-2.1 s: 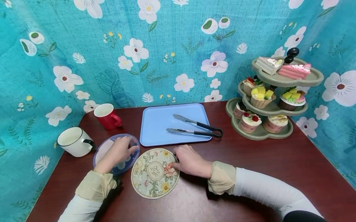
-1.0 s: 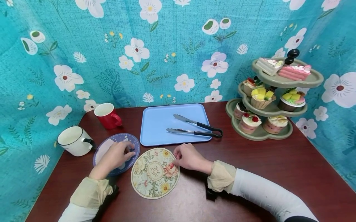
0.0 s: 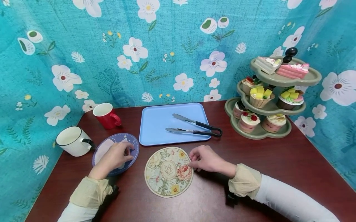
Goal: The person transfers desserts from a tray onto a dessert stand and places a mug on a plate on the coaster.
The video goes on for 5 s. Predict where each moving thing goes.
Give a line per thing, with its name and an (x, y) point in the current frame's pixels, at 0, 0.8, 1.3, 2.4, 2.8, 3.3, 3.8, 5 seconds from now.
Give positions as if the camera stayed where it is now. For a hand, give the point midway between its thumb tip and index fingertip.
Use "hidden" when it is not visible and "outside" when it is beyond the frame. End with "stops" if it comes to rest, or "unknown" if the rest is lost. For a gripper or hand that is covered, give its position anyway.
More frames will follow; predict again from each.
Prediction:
round cream floral coaster: (169, 171) (210, 168) (230, 168) (252, 165) (258, 165) (266, 164) (272, 163) (277, 162)
left hand: (136, 154) (139, 153) (143, 146) stops
right hand: (193, 164) (233, 163) (254, 163) (276, 161) (283, 160) (291, 160) (297, 158) (303, 157)

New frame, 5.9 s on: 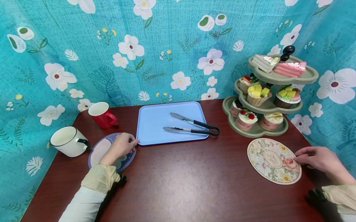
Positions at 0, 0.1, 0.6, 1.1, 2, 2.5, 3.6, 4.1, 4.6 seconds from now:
left hand: (140, 144) (140, 144) (134, 138) (112, 114) (99, 109) (102, 111) (103, 111) (105, 110) (105, 106)
right hand: (299, 157) (299, 157) (299, 153) (280, 148) (238, 142) (239, 142) (249, 151) stops

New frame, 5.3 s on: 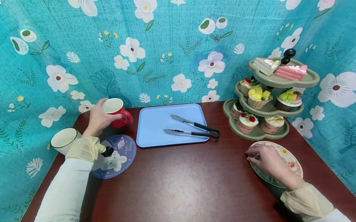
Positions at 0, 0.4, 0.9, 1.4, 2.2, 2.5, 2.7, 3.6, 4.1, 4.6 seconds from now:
red mug with white interior: (116, 113) (129, 113) (151, 116) (174, 118) (188, 121) (189, 122) (190, 122) (194, 123) (195, 124) (194, 126)
left hand: (117, 107) (132, 106) (156, 110) (179, 112) (193, 115) (195, 116) (196, 116) (199, 118) (200, 120) (201, 122)
right hand: (250, 156) (248, 156) (237, 146) (223, 138) (205, 133) (204, 132) (205, 132) (206, 133) stops

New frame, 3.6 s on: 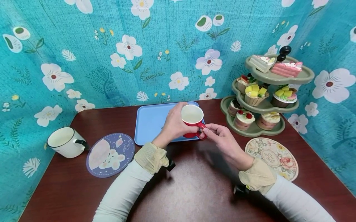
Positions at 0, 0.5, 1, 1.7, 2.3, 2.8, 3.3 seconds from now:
red mug with white interior: (191, 121) (193, 122) (192, 124) (194, 126) (207, 126) (220, 127) (233, 128)
left hand: (197, 116) (198, 117) (198, 119) (179, 127) (151, 139) (146, 148) (144, 145)
right hand: (204, 131) (205, 131) (204, 133) (209, 134) (224, 134) (238, 135) (254, 137)

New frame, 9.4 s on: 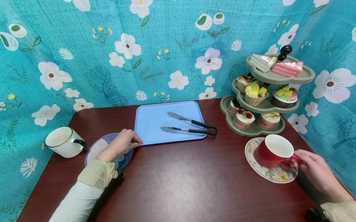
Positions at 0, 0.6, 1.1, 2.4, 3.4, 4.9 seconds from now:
left hand: (143, 144) (143, 144) (143, 144) (133, 146) (97, 157) (91, 160)
right hand: (297, 156) (297, 156) (297, 150) (233, 139) (136, 168) (128, 164)

